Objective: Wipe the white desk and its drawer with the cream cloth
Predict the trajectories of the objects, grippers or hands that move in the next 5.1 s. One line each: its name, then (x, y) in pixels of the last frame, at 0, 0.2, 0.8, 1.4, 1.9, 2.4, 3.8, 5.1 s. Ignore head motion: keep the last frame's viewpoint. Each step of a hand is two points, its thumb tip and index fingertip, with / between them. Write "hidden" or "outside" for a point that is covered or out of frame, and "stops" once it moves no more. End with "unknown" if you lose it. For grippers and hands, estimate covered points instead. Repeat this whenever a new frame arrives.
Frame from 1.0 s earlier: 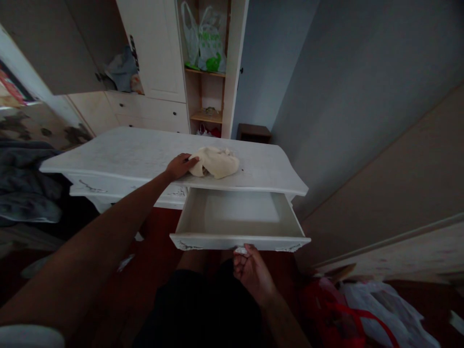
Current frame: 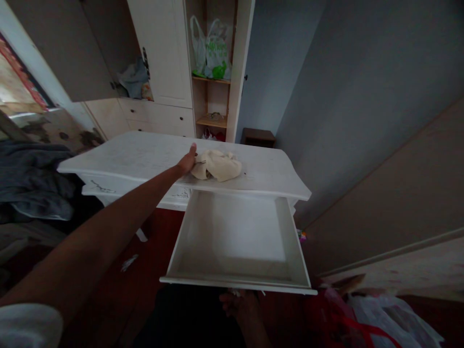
cream cloth: (218, 165) (218, 165) (220, 175) (217, 206) (235, 206) (258, 209) (217, 257) (220, 208)
white desk drawer: (239, 241) (240, 242) (241, 246) (243, 246) (241, 241) (230, 244) hidden (249, 249)
right hand: (239, 283)/(228, 292) (240, 287)/(228, 293) (240, 287)/(227, 294) (240, 286)/(228, 293) (239, 284)/(228, 294) (235, 286)/(221, 301) unknown

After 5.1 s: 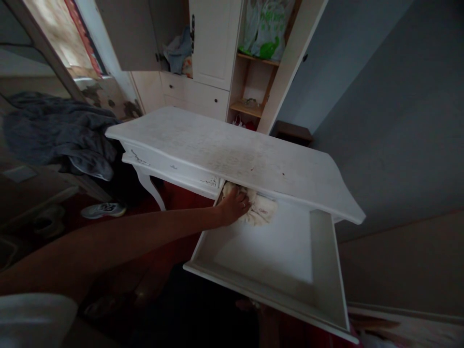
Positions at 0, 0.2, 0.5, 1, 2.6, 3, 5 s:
cream cloth: (249, 205) (251, 203) (253, 203) (249, 201) (296, 216) (301, 229) (286, 273)
white desk drawer: (271, 255) (271, 254) (269, 253) (270, 250) hidden (253, 243) (260, 243)
left hand: (239, 214)/(251, 209) (243, 204)/(249, 205) (246, 199)/(252, 197) (244, 196)/(250, 187) (311, 221)/(318, 208) (312, 252)/(322, 247) (282, 301)/(303, 306)
right hand: (252, 294)/(248, 285) (251, 293)/(248, 284) (250, 293)/(248, 284) (253, 291)/(239, 296) unknown

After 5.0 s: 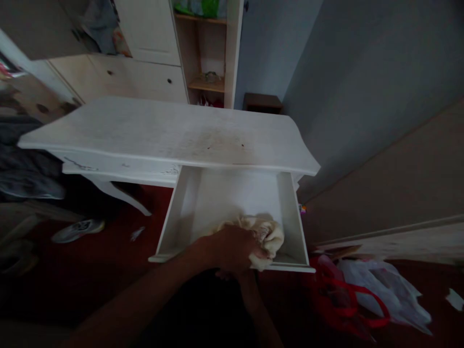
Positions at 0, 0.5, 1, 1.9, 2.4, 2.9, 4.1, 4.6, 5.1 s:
cream cloth: (252, 238) (205, 247) (199, 210) (216, 187) (236, 192) (272, 214) (207, 238) (264, 241) (269, 226)
white desk drawer: (233, 218) (240, 223) (246, 227) (246, 228) (245, 227) (243, 226) hidden hidden (234, 221)
left hand: (249, 262)/(269, 260) (174, 255)/(203, 256) (181, 193)/(194, 191) (213, 190)/(221, 181) (232, 195)/(240, 186) (275, 207)/(280, 205) (200, 245)/(223, 233) (268, 255)/(266, 247) (276, 223)/(276, 211)

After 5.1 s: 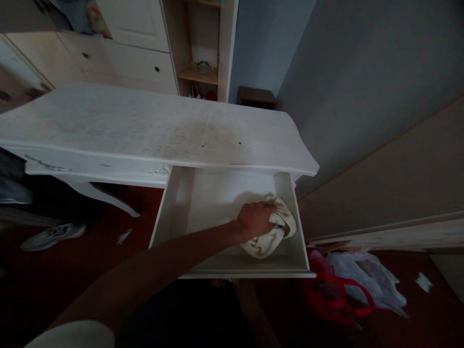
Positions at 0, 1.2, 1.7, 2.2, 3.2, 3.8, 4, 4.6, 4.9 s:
cream cloth: (267, 229) (189, 131) stops
white desk drawer: (231, 223) (234, 226) (233, 223) (234, 223) (234, 199) (236, 185) (235, 181) (234, 176) (233, 176)
left hand: (274, 226)/(274, 213) (183, 143)/(166, 103) (171, 125)/(169, 112) (175, 129)/(172, 116) stops
right hand: (228, 266)/(226, 259) (227, 260)/(221, 271) (231, 272)/(222, 280) (238, 272)/(226, 276) (236, 217)/(227, 223) (238, 190)/(230, 196) (237, 184)/(227, 190) (238, 172)/(225, 179) (237, 173)/(225, 184)

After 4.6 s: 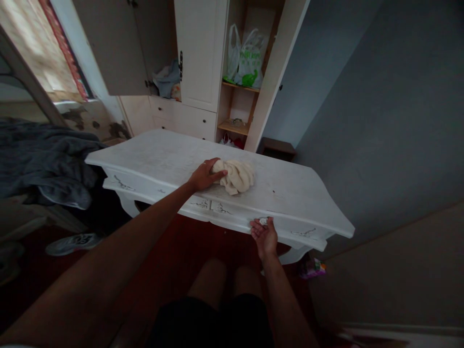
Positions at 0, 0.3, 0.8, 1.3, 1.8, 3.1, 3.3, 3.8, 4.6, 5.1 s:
cream cloth: (234, 176) (234, 176) (233, 176) (240, 178) (225, 228) (301, 245) (324, 248) (320, 256) (259, 231) (227, 223)
left hand: (225, 172)/(222, 162) (224, 172)/(221, 161) (226, 171)/(220, 169) (237, 178)/(228, 167) (216, 230)/(213, 214) (301, 238)/(289, 232) (323, 239)/(309, 230) (321, 250)/(318, 236) (247, 223)/(251, 214) (223, 222)/(221, 210)
right hand: (270, 216)/(257, 221) (269, 217)/(256, 225) (309, 196)/(309, 198) (313, 192)/(313, 196) (314, 192)/(314, 196) (318, 191)/(317, 194) (319, 190)/(317, 193) (320, 190)/(319, 193) stops

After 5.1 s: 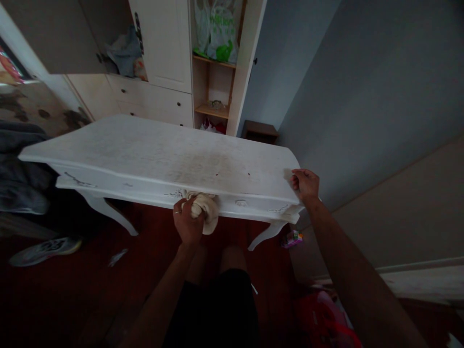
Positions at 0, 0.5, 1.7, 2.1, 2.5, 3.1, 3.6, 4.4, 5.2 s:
cream cloth: (204, 211) (238, 225) (273, 219) (265, 229) (233, 223) (205, 220) (201, 220) (248, 165) (240, 164)
left hand: (199, 210)/(196, 198) (237, 224)/(236, 211) (295, 228)/(293, 226) (274, 228)/(275, 226) (223, 226)/(233, 218) (193, 214)/(193, 201) (187, 207)/(182, 198) (247, 176)/(247, 159) (216, 153)/(220, 153)
right hand: (294, 171)/(293, 172) (294, 170)/(294, 172) (296, 169)/(295, 171) (296, 169)/(296, 172) (296, 171)/(295, 173) (296, 171)/(295, 173) (295, 171)/(295, 172) (295, 169)/(294, 172) (269, 157)/(277, 155)

